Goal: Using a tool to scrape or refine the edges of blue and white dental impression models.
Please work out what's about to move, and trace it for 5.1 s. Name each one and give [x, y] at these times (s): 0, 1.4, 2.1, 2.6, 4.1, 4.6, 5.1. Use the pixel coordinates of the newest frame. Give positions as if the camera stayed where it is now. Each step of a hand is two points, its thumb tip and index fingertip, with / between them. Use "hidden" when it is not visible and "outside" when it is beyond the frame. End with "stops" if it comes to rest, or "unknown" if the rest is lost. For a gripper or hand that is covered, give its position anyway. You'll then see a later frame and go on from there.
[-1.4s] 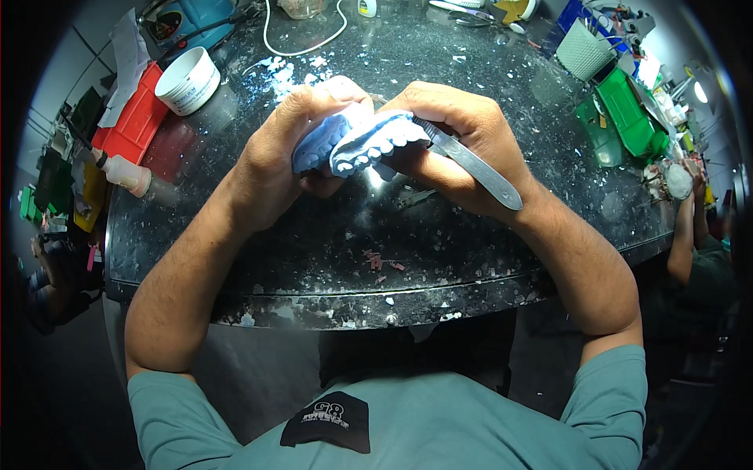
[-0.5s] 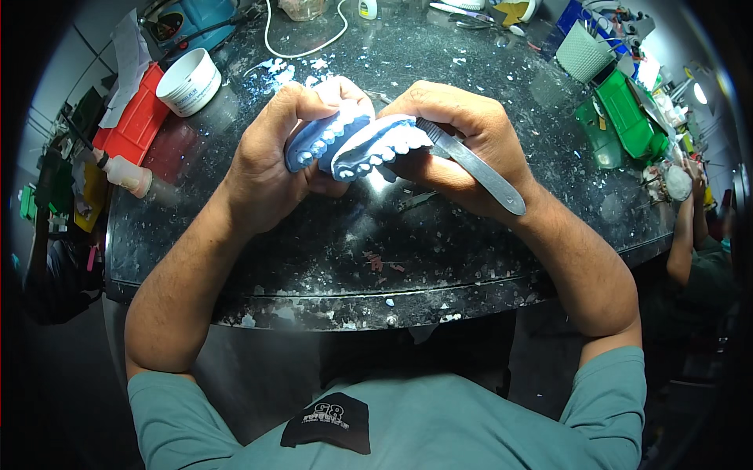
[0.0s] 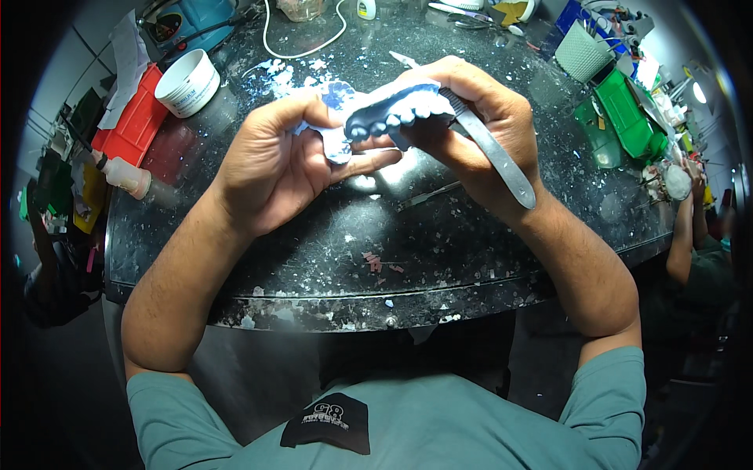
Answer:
blue plaster dental cast: [332, 117] [331, 99] [333, 102] [333, 106] [337, 116] [339, 113] [343, 108]
blue plaster dental cast: [397, 109] [387, 122] [387, 125] [386, 130] [385, 145] [390, 141] [398, 134]
flat-handled metal scalpel: [473, 127] [466, 129] [466, 131] [465, 133] [454, 134] [457, 131] [463, 126]
left hand: [313, 92]/[369, 92] [363, 116]/[380, 69] [357, 121]/[382, 75] [349, 125]/[382, 81] [359, 126]/[382, 87] [360, 124]/[386, 85] [371, 124]/[388, 84]
right hand: [398, 127]/[400, 93] [394, 136]/[394, 98] [394, 138]/[394, 99] [396, 141]/[393, 103] [389, 153]/[390, 104] [395, 145]/[396, 105] [399, 134]/[405, 100]

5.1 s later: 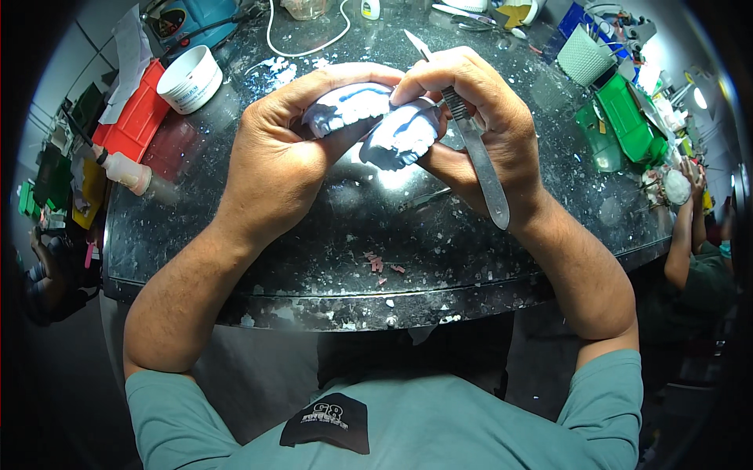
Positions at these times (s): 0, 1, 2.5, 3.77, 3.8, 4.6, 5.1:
blue plaster dental cast: [347, 107] [341, 113] [337, 106] [335, 107] [335, 107] [329, 101] [328, 101]
blue plaster dental cast: [401, 134] [403, 130] [389, 128] [395, 126] [395, 126] [394, 118] [390, 126]
flat-handled metal scalpel: [466, 127] [469, 125] [471, 136] [468, 137] [467, 137] [472, 135] [475, 145]
left hand: [374, 123]/[392, 84] [373, 121]/[389, 88] [340, 127]/[382, 74] [359, 119]/[377, 74] [359, 120]/[378, 74] [366, 112]/[370, 70] [349, 113]/[364, 72]
right hand: [402, 134]/[409, 100] [405, 135]/[413, 96] [404, 135]/[404, 87] [422, 135]/[400, 96] [421, 134]/[400, 95] [404, 128]/[404, 95] [401, 132]/[396, 97]

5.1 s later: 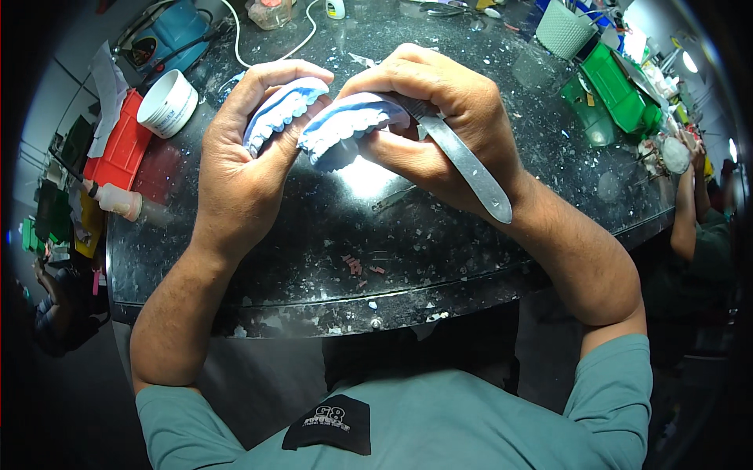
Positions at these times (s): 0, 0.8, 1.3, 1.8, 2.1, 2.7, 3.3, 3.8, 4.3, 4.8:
blue plaster dental cast: [282, 112] [308, 173] [311, 168] [314, 162] stops
blue plaster dental cast: [351, 127] [340, 126] [345, 98] [332, 88] [327, 90] [319, 90] [329, 65] [331, 75] stops
flat-handled metal scalpel: [442, 134] [440, 119] [449, 105] [488, 104] [486, 121] [469, 122] [455, 92] [443, 94] [442, 96] [437, 101]
left hand: [309, 119]/[318, 76] [312, 121]/[328, 98] [364, 165]/[342, 49] [311, 119]/[329, 66] [287, 102]/[334, 64] [244, 111]/[323, 55] [304, 105]/[309, 47] [301, 114]/[314, 45] [297, 116]/[319, 43] [298, 114]/[311, 43]
right hand: [364, 131]/[353, 96] [358, 138]/[370, 133] [356, 111]/[359, 147] [390, 61]/[388, 121] [375, 87]/[367, 124] [354, 111]/[361, 130] [375, 85]/[362, 94] [377, 87]/[357, 84] [376, 92]/[359, 88] [374, 98]/[354, 93]

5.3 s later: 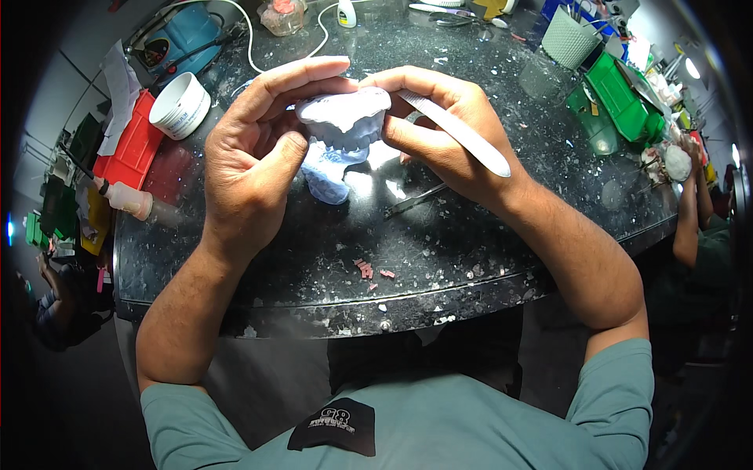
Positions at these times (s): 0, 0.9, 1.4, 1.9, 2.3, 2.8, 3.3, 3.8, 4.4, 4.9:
blue plaster dental cast: [329, 170] [329, 170] [300, 117] [298, 115] [292, 123] [288, 126] [291, 125] [276, 140] [285, 152] [291, 154]
blue plaster dental cast: [344, 114] [352, 92] [404, 53] [409, 55] [430, 66] [451, 63] [461, 51] [438, 93] [415, 107] [418, 97]
flat-handled metal scalpel: [442, 119] [442, 118] [487, 91] [467, 95] [437, 101] [526, 96] [427, 141] [512, 101] [484, 125] [487, 118]
left hand: [303, 130]/[331, 61] [326, 138]/[330, 61] [268, 69]/[342, 92] [270, 65]/[331, 92] [270, 61]/[324, 102] [258, 67]/[317, 105] [263, 66]/[325, 110] [252, 79]/[320, 110] [261, 86]/[317, 117] [275, 110]/[305, 91]
right hand: [380, 123]/[364, 102] [381, 103]/[374, 80] [416, 51]/[397, 107] [430, 52]/[386, 114] [466, 51]/[353, 100] [490, 58]/[346, 96] [485, 40]/[462, 132] [499, 87]/[352, 90] [402, 99]/[399, 37] [404, 91]/[400, 30]

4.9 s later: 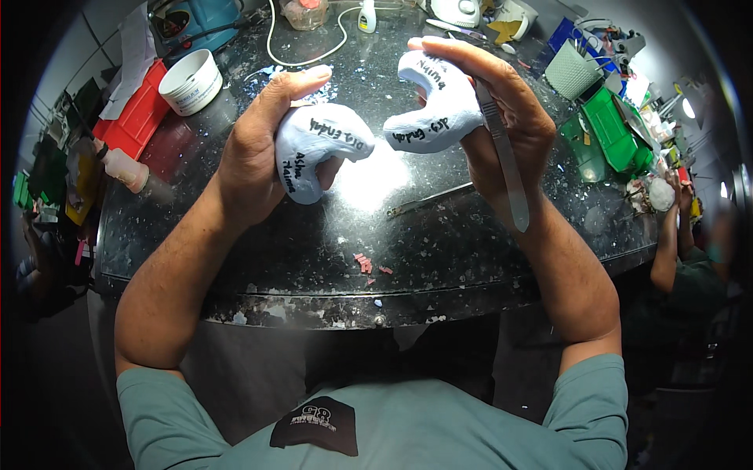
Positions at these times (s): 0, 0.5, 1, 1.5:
blue plaster dental cast: [314, 142] [344, 142] [344, 153] [344, 153]
blue plaster dental cast: [440, 108] [401, 92] [389, 91] [359, 97]
flat-handled metal scalpel: [498, 135] [487, 116] [486, 130] [480, 143]
left hand: [302, 98]/[329, 86] [360, 108]/[344, 123] [373, 147]/[357, 106] [328, 88]/[355, 80]
right hand: [427, 100]/[436, 46] [418, 89]/[426, 78] [408, 91]/[421, 85] [389, 117]/[407, 106]

